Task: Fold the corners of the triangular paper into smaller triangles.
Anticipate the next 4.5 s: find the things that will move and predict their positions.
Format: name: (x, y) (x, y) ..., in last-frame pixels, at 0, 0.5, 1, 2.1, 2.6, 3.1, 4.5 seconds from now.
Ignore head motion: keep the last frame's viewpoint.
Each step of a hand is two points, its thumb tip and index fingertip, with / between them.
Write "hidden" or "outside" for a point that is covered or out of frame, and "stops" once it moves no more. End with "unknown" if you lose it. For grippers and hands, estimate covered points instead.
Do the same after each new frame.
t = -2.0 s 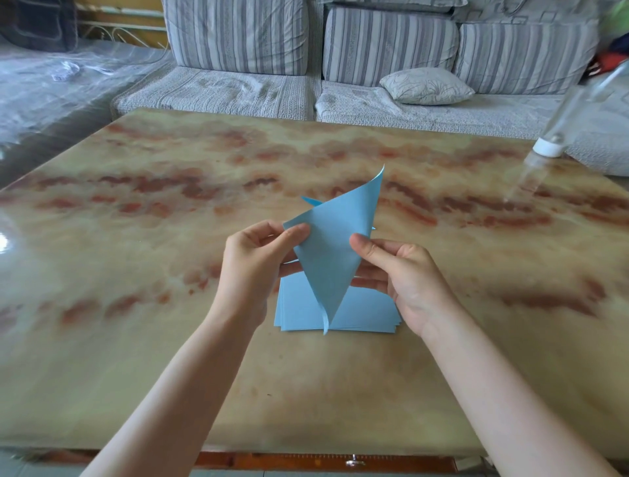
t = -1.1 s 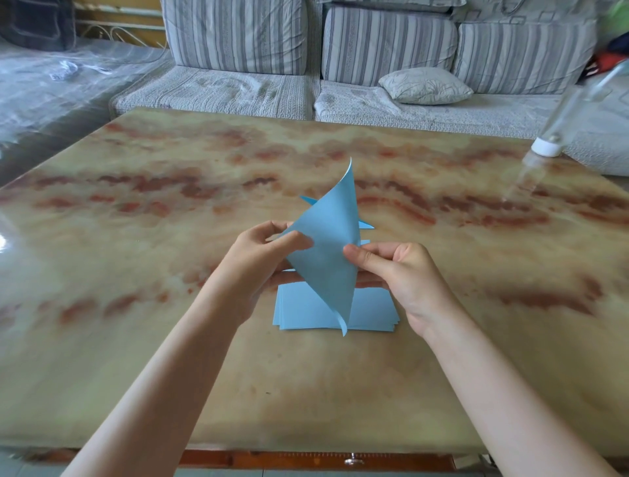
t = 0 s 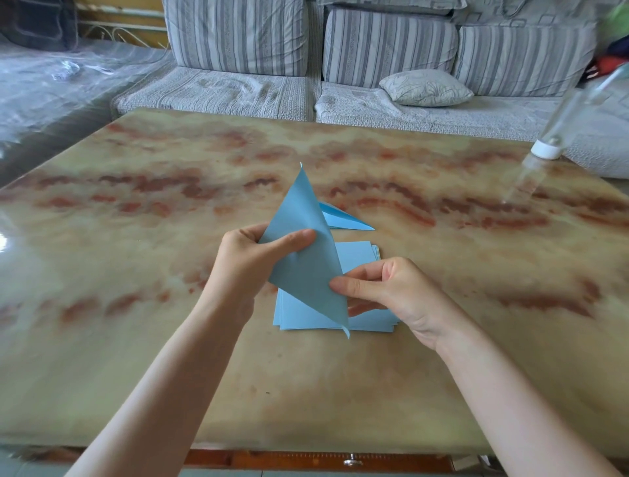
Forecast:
blue paper folded into a triangle: (307, 256) (296, 247) (289, 246) (300, 256) (319, 274) (325, 231) (335, 250)
left hand: (314, 232)/(306, 235) (302, 223)/(297, 225) (293, 220)/(288, 222) (304, 228)/(300, 232) (332, 251)/(327, 255) (355, 258)/(347, 248) (357, 281)/(350, 274)
right hand: (331, 287)/(329, 293) (333, 293)/(333, 299) (340, 299)/(340, 303) (359, 263)/(351, 281) (342, 266)/(343, 267) (349, 243)/(353, 246) (392, 212)/(395, 212)

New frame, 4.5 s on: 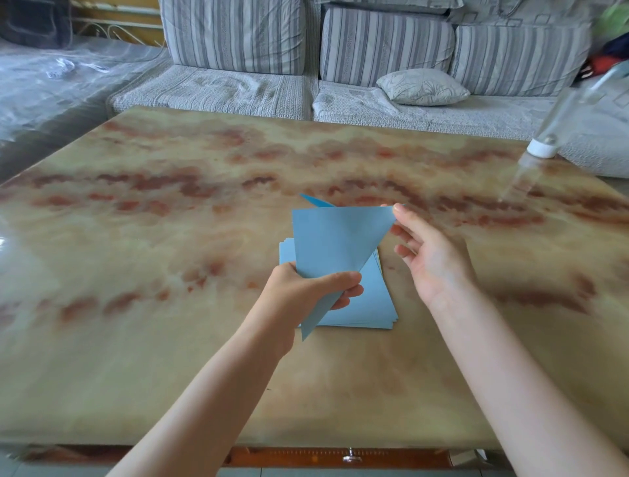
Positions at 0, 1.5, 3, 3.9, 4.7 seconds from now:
blue paper folded into a triangle: (334, 248) (324, 264) (324, 254) (318, 287) (315, 274)
left hand: (356, 278)/(349, 271) (298, 236)/(316, 240) (304, 212)/(320, 218) (290, 237)/(305, 232) (297, 232)/(319, 236)
right hand: (391, 210)/(393, 209) (343, 247)/(347, 250) (352, 244)/(351, 236) (339, 289)/(337, 275) (338, 285)/(338, 286)

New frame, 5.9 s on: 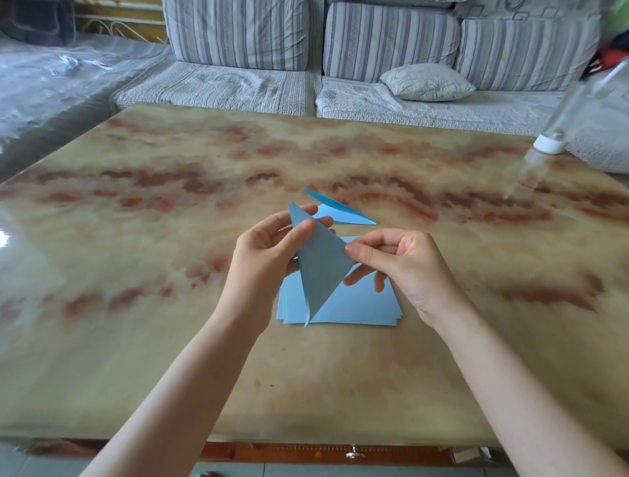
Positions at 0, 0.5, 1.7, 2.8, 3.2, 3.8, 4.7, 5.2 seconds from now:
blue paper folded into a triangle: (322, 260) (322, 261) (320, 255) (340, 263) (339, 270) (334, 302) (335, 300) (337, 296)
left hand: (311, 220)/(319, 209) (303, 220)/(317, 211) (283, 208)/(305, 206) (333, 233)/(335, 234) (333, 235)/(339, 235) (330, 257)/(338, 259) (328, 253)/(338, 264) (338, 252)/(338, 257)
right hand: (346, 246)/(347, 251) (345, 246)/(349, 251) (340, 248)/(336, 242) (341, 250)/(342, 240) (346, 252)/(340, 246) (335, 285)/(331, 278) (336, 283)/(334, 280) (337, 279)/(334, 274)

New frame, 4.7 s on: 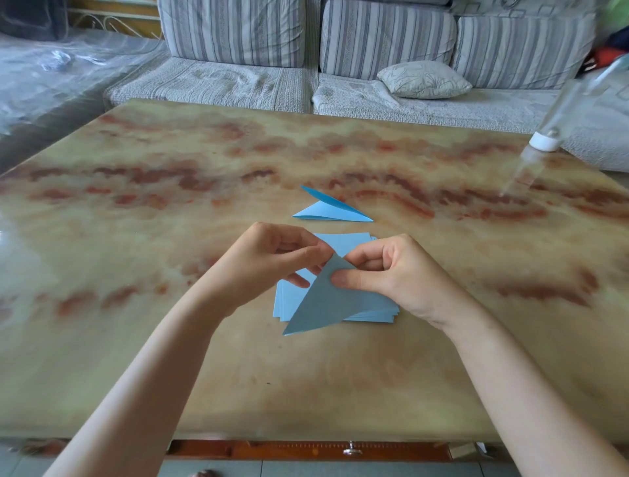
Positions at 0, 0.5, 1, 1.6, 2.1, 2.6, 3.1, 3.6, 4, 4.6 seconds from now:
blue paper folded into a triangle: (332, 297) (334, 293) (335, 287) (353, 257) (355, 261) (355, 268) (353, 267) (346, 262) (332, 279) (319, 277)
left hand: (325, 250)/(335, 261) (334, 249)/(335, 254) (332, 242)/(333, 245) (321, 264)/(334, 255) (325, 265)/(340, 257) (347, 257)/(345, 242) (332, 255)/(340, 243) (328, 252)/(333, 247) (342, 232)/(339, 236) (323, 228)/(323, 239)
right hand: (333, 280)/(330, 277) (333, 276)/(331, 271) (332, 269)/(328, 264) (355, 239)/(355, 237) (363, 226)/(365, 226) (356, 232)/(360, 231) (359, 229)/(358, 232) (359, 236)/(359, 239) (339, 247)/(338, 248) (338, 261)/(338, 267)

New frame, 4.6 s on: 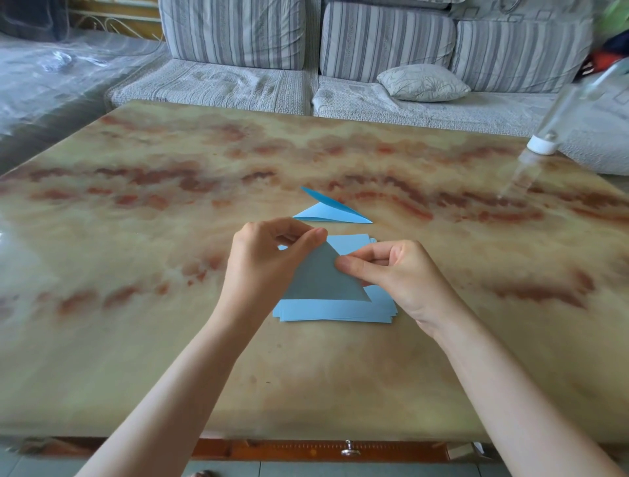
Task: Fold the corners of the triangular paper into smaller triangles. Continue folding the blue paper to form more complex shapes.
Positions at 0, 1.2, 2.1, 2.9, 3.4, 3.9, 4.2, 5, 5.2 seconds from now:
blue paper folded into a triangle: (318, 277) (308, 270) (332, 285) (344, 278) (374, 257) (343, 251) (385, 213) (363, 204) (363, 204)
square blue paper sheet: (336, 308) (336, 308) (336, 308) (336, 308) (336, 308) (336, 308) (336, 308) (335, 272) (334, 270)
left hand: (322, 229)/(322, 240) (309, 222)/(308, 234) (340, 241)/(335, 247) (335, 259)/(334, 260) (296, 255)/(298, 256) (317, 249)/(318, 248) (344, 293)/(335, 247) (345, 314)/(345, 271) (343, 307)/(344, 284)
right hand: (337, 261)/(337, 268) (338, 276)/(356, 292) (329, 265)/(338, 258) (340, 245)/(344, 248) (380, 221)/(378, 229) (362, 244)/(362, 234) (406, 214)/(408, 208) (392, 195)/(383, 193) (362, 238)/(361, 241)

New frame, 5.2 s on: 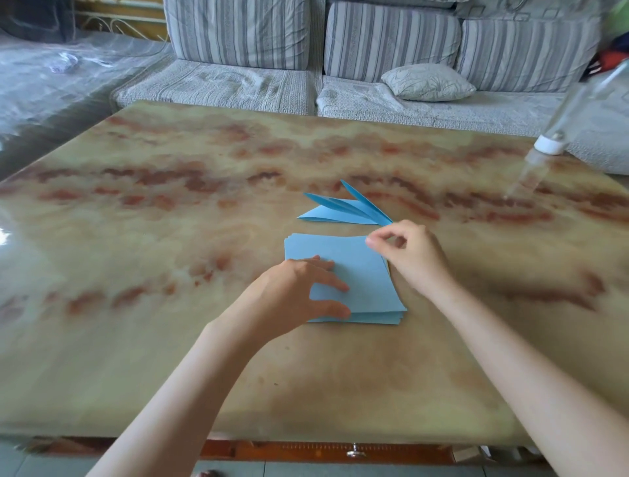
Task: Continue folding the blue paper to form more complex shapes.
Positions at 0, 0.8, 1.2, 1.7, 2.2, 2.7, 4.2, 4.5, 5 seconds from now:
square blue paper sheet: (344, 272) (340, 256) (321, 264) (331, 252) (330, 303) (313, 279) (346, 277) (334, 276) (342, 248)
left hand: (351, 310)/(351, 286) (286, 217)/(280, 242) (299, 255)/(258, 224) (302, 248)/(294, 224) (309, 257)/(317, 253) (293, 246)/(299, 238) (335, 253)/(342, 246) (325, 241)/(328, 231) (313, 225)/(317, 217)
right hand: (369, 240)/(368, 243) (375, 268)/(371, 259) (365, 293)/(355, 281) (372, 254)/(378, 223) (368, 279)/(360, 255) (360, 334)/(336, 280) (352, 247)/(361, 242) (343, 249)/(352, 244) (351, 234)/(342, 235)

